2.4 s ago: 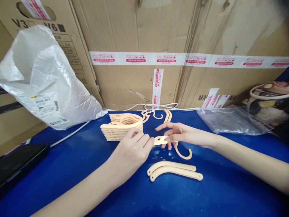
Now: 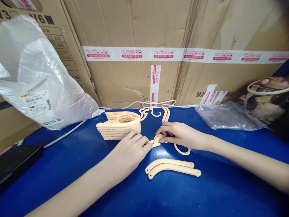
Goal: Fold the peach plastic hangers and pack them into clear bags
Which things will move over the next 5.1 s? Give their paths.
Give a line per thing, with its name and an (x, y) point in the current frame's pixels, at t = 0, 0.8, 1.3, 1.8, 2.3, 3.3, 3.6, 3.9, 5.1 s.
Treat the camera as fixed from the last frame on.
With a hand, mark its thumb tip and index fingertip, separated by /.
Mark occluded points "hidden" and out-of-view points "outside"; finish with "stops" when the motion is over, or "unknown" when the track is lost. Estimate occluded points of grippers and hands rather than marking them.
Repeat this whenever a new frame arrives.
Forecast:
peach plastic hanger hook: (180, 151) (179, 148) (181, 149) (176, 131) (172, 132) (174, 136) (173, 135) (173, 134) (173, 136)
peach curved hanger arm: (173, 168) (173, 168) (175, 168) (177, 172) (188, 176) (144, 158) (144, 156) (148, 154) (146, 153)
left hand: (146, 148)/(152, 146) (154, 151)/(154, 140) (159, 172)/(154, 171) (165, 175)/(162, 175) (169, 168)/(167, 169) (156, 163)/(153, 167) (159, 157)/(155, 163) (163, 156)/(157, 161) (161, 158)/(164, 153)
right hand: (161, 140)/(156, 136) (179, 134)/(171, 133) (181, 139)/(179, 141) (170, 140)/(171, 140) (169, 141)/(169, 143) (170, 145)/(175, 140) (171, 144)/(167, 132) (172, 142)/(166, 130) (171, 143)/(166, 127)

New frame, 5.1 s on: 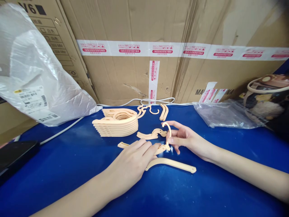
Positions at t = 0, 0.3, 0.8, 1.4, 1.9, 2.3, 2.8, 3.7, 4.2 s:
right hand: (167, 141)/(162, 125) (166, 140)/(163, 125) (165, 140)/(162, 125) (166, 140)/(163, 124) (167, 141)/(162, 125) (165, 142)/(161, 126) (166, 140)/(160, 118) (167, 138)/(160, 121) (164, 143)/(160, 123)

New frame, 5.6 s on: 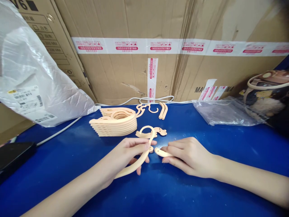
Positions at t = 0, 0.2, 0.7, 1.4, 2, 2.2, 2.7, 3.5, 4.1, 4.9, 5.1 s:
peach plastic hanger hook: (151, 134) (154, 136) (154, 137) (158, 136) (158, 136) (158, 137) (163, 146) (159, 150) (173, 129) (170, 134) (169, 134)
peach curved hanger arm: (131, 169) (133, 172) (133, 172) (138, 168) (130, 168) (130, 167) (131, 164) (132, 159) (171, 151) (171, 154) (169, 154)
peach curved hanger arm: (174, 156) (172, 158) (171, 159) (173, 160) (173, 160) (173, 160) (174, 156) (164, 134) (171, 124) (170, 131) (169, 131)
peach notched hanger end piece: (152, 133) (152, 133) (152, 133) (152, 133) (152, 133) (152, 133) (152, 133) (152, 133) (152, 133) (147, 141) (146, 144)
peach notched hanger end piece: (152, 135) (152, 135) (152, 135) (152, 135) (152, 135) (152, 135) (152, 135) (152, 135) (152, 134) (148, 143) (147, 141)
left hand: (155, 144)/(159, 145) (157, 144)/(163, 148) (157, 147)/(161, 150) (156, 148)/(156, 164) (158, 165)/(160, 144) (159, 167)/(161, 145) (161, 167)/(165, 155) (159, 164)/(163, 152) (157, 156)/(161, 147) (141, 150)/(151, 142) (139, 147)/(150, 138)
right hand: (165, 161)/(168, 161) (163, 162)/(166, 159) (164, 164)/(164, 159) (164, 163)/(170, 163) (164, 163)/(165, 161) (164, 164)/(167, 163) (164, 167)/(166, 163) (167, 150)/(162, 144) (176, 131)/(173, 127) (170, 133)/(167, 136) (163, 161)/(169, 156)

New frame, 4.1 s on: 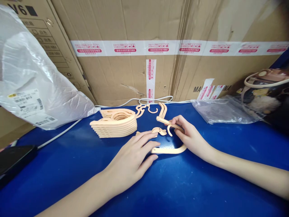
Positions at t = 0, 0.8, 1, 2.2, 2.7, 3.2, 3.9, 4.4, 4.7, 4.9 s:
peach plastic hanger hook: (172, 128) (169, 134) (168, 134) (170, 131) (170, 130) (169, 132) (168, 136) stops
peach curved hanger arm: (171, 124) (169, 130) (169, 130) (171, 126) (170, 126) (170, 128) (168, 132) stops
peach notched hanger end piece: (152, 133) (147, 141) (146, 144) (150, 145) (151, 151) (152, 156) (150, 157) (150, 158) stops
peach notched hanger end piece: (152, 134) (148, 143) (147, 141) hidden (145, 144) stops
left hand: (157, 155)/(161, 147) (142, 150)/(151, 141) (139, 147)/(150, 138) (151, 148)/(152, 153) (152, 154)/(153, 156) (154, 158)/(151, 151) (152, 155)/(148, 154) (155, 156)/(146, 158) stops
right hand: (175, 130)/(173, 126) (170, 132)/(167, 135) (163, 160)/(170, 155) (167, 153)/(163, 150) (167, 155)/(161, 149) (167, 158)/(161, 151) (166, 158)/(161, 157) stops

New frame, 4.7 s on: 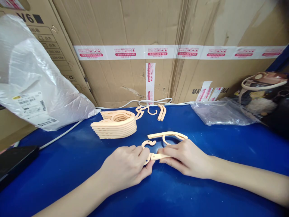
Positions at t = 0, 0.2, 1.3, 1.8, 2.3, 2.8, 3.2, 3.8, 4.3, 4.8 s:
peach plastic hanger hook: (166, 137) (166, 137) (159, 138) (159, 142) (158, 137) (158, 132) (157, 134) (182, 165) (170, 211) (172, 205)
peach curved hanger arm: (168, 156) (168, 155) (166, 157) (166, 168) (166, 166) (163, 174) (165, 172) (176, 184) (139, 203) (146, 198)
peach curved hanger arm: (167, 133) (167, 133) (158, 133) (157, 136) (159, 131) (162, 128) (161, 130) (171, 159) (167, 171) (161, 185)
peach notched hanger end piece: (147, 160) (147, 161) hidden hidden hidden (153, 174) (155, 176) (159, 169) (162, 164) (163, 156)
peach notched hanger end piece: (144, 145) (144, 145) (144, 145) (144, 145) (145, 143) (143, 146) (143, 146) (143, 146) (150, 144) (159, 125)
left hand: (153, 158)/(144, 160) (152, 158)/(144, 160) (155, 165)/(147, 168) (152, 175)/(149, 179) (156, 161)/(161, 159) (154, 160)/(156, 160) (162, 187)/(158, 176) (160, 184)/(169, 182) (153, 168)/(158, 174) (166, 183)/(166, 174)
right hand: (163, 159)/(157, 157) (163, 159)/(158, 158) (169, 141)/(166, 143) (166, 138)/(160, 142) (167, 138)/(159, 138) (167, 137)/(160, 137) (166, 139)/(160, 139) (162, 149)/(151, 146) (161, 143)/(160, 142) (172, 121)/(171, 125)

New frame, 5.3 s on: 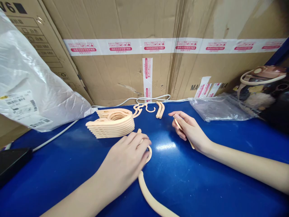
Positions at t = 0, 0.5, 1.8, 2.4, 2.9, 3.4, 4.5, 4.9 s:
peach curved hanger arm: (140, 142) (133, 145) (140, 142) (141, 142) (143, 142) (145, 144) (145, 146) (142, 144)
peach curved hanger arm: (153, 202) (165, 178) (150, 156) (149, 154) (151, 154) (152, 155) (152, 158) (150, 165)
peach notched hanger end piece: (150, 146) (139, 139) hidden hidden hidden hidden hidden hidden
peach notched hanger end piece: (182, 129) (175, 131) (170, 136) (169, 135) (170, 138) (170, 142) (173, 146) (175, 154)
left hand: (151, 154)/(152, 148) (166, 187)/(157, 176) (155, 159)/(150, 164) (154, 155)/(152, 161) (153, 156)/(161, 150) (154, 158)/(165, 147) (153, 160)/(164, 152) (151, 152)/(152, 160)
right hand: (174, 114)/(170, 115) (169, 121)/(160, 122) (163, 139)/(168, 146) (162, 140)/(169, 144) (163, 142)/(172, 148) (165, 146)/(174, 145) (165, 150)/(177, 148) (166, 163)/(174, 156)

